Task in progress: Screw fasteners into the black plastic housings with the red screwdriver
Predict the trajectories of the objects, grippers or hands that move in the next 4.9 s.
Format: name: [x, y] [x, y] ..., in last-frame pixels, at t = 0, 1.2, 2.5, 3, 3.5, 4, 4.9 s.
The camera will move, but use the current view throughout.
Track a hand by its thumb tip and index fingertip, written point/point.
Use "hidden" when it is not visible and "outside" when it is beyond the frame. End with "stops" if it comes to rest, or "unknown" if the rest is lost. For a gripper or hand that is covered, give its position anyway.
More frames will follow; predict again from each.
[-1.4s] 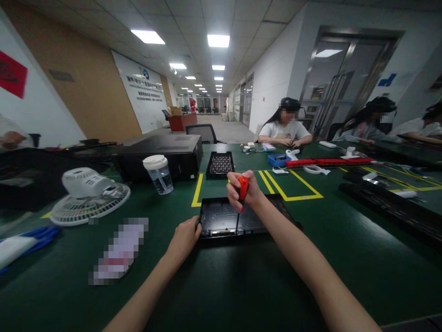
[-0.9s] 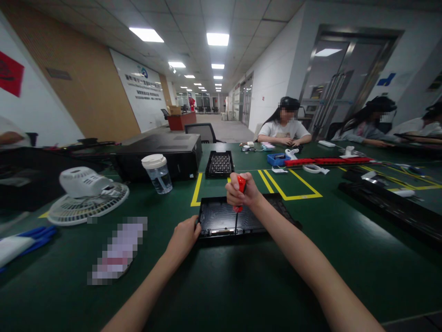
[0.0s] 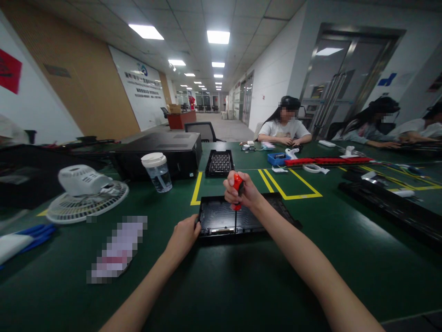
right hand: [239, 173]/[234, 184] [239, 173]/[233, 180] [239, 174]/[233, 180] [241, 173]/[234, 179] [244, 172]/[239, 177] [242, 171]/[239, 177] [238, 173]/[236, 180]

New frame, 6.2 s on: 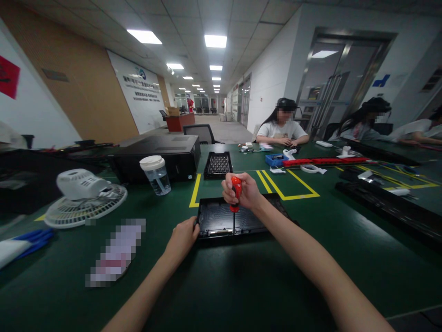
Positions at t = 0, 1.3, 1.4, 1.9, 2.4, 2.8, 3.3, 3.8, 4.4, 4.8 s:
right hand: [236, 175]/[233, 186] [236, 175]/[228, 183] [236, 176]/[228, 183] [237, 175]/[228, 182] [237, 175]/[231, 180] [236, 176]/[232, 181] [235, 177]/[234, 181] [236, 177]/[239, 182] [224, 187]/[232, 184] [226, 187]/[224, 188]

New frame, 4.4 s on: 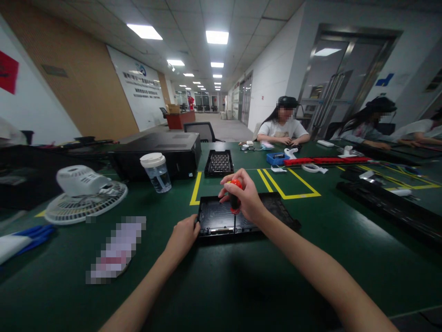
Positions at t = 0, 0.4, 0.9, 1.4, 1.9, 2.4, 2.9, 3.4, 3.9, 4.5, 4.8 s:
red and black screwdriver: [235, 200] [234, 199] [235, 200] [236, 198] [237, 196] [237, 197] [237, 197] [237, 197] [241, 196] [250, 189] [254, 187]
left hand: [199, 222]/[200, 218] [198, 222]/[200, 217] [199, 222]/[200, 217] [199, 222]/[200, 218] [199, 222]/[200, 218] [199, 222]/[200, 218] [199, 222]/[200, 218] [199, 222]/[199, 217] [202, 219]/[204, 214] [224, 226]/[230, 226] [227, 226]/[229, 228]
right hand: [226, 185]/[234, 182] [228, 185]/[226, 186] [235, 181]/[231, 191] [235, 177]/[229, 187] [237, 173]/[231, 183] [237, 174]/[230, 183] [238, 173]/[232, 182] [237, 176]/[231, 184] [244, 173]/[238, 181] [258, 166]/[251, 175] [264, 162]/[257, 172]

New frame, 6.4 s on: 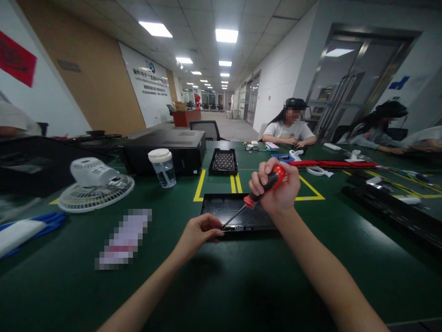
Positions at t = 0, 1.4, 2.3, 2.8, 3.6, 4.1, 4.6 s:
red and black screwdriver: [261, 191] [260, 192] [258, 191] [238, 190] [222, 191] [222, 192] [219, 192]
small screw: [222, 228] [222, 227] [221, 223] [215, 225] [209, 226] stops
left hand: [223, 232]/[220, 227] [223, 232]/[219, 227] [197, 217]/[195, 213] [201, 223]/[200, 223] stops
right hand: [283, 161]/[273, 174] [285, 162]/[274, 177] [281, 164]/[271, 177] [251, 166]/[243, 175] [229, 169]/[223, 177] [228, 168]/[222, 177] [224, 169]/[218, 178]

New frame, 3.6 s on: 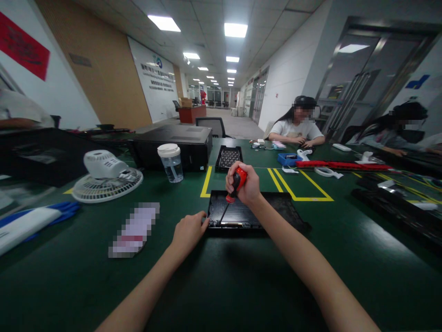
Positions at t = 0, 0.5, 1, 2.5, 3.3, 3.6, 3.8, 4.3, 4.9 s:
red and black screwdriver: [234, 188] [233, 188] [231, 189] [219, 191] [219, 190] [219, 191] [221, 189] [221, 191] [223, 187]
right hand: [241, 165]/[235, 174] [240, 165]/[234, 174] [236, 166]/[230, 174] [215, 168]/[214, 180] [217, 163]/[219, 178] [220, 163]/[219, 178] [231, 166]/[220, 174] [222, 170]/[217, 174] [224, 163]/[216, 172]

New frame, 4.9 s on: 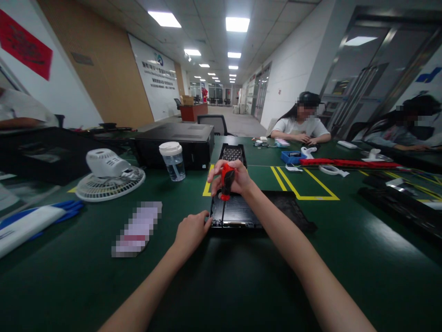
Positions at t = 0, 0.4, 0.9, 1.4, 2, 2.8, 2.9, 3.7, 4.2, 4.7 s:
right hand: [228, 162]/[219, 171] [228, 163]/[220, 174] [228, 166]/[222, 176] [221, 168]/[216, 179] [218, 169]/[216, 180] [220, 168]/[217, 177] [219, 167]/[217, 177] [217, 166]/[214, 176] [220, 166]/[216, 175] [226, 164]/[220, 174]

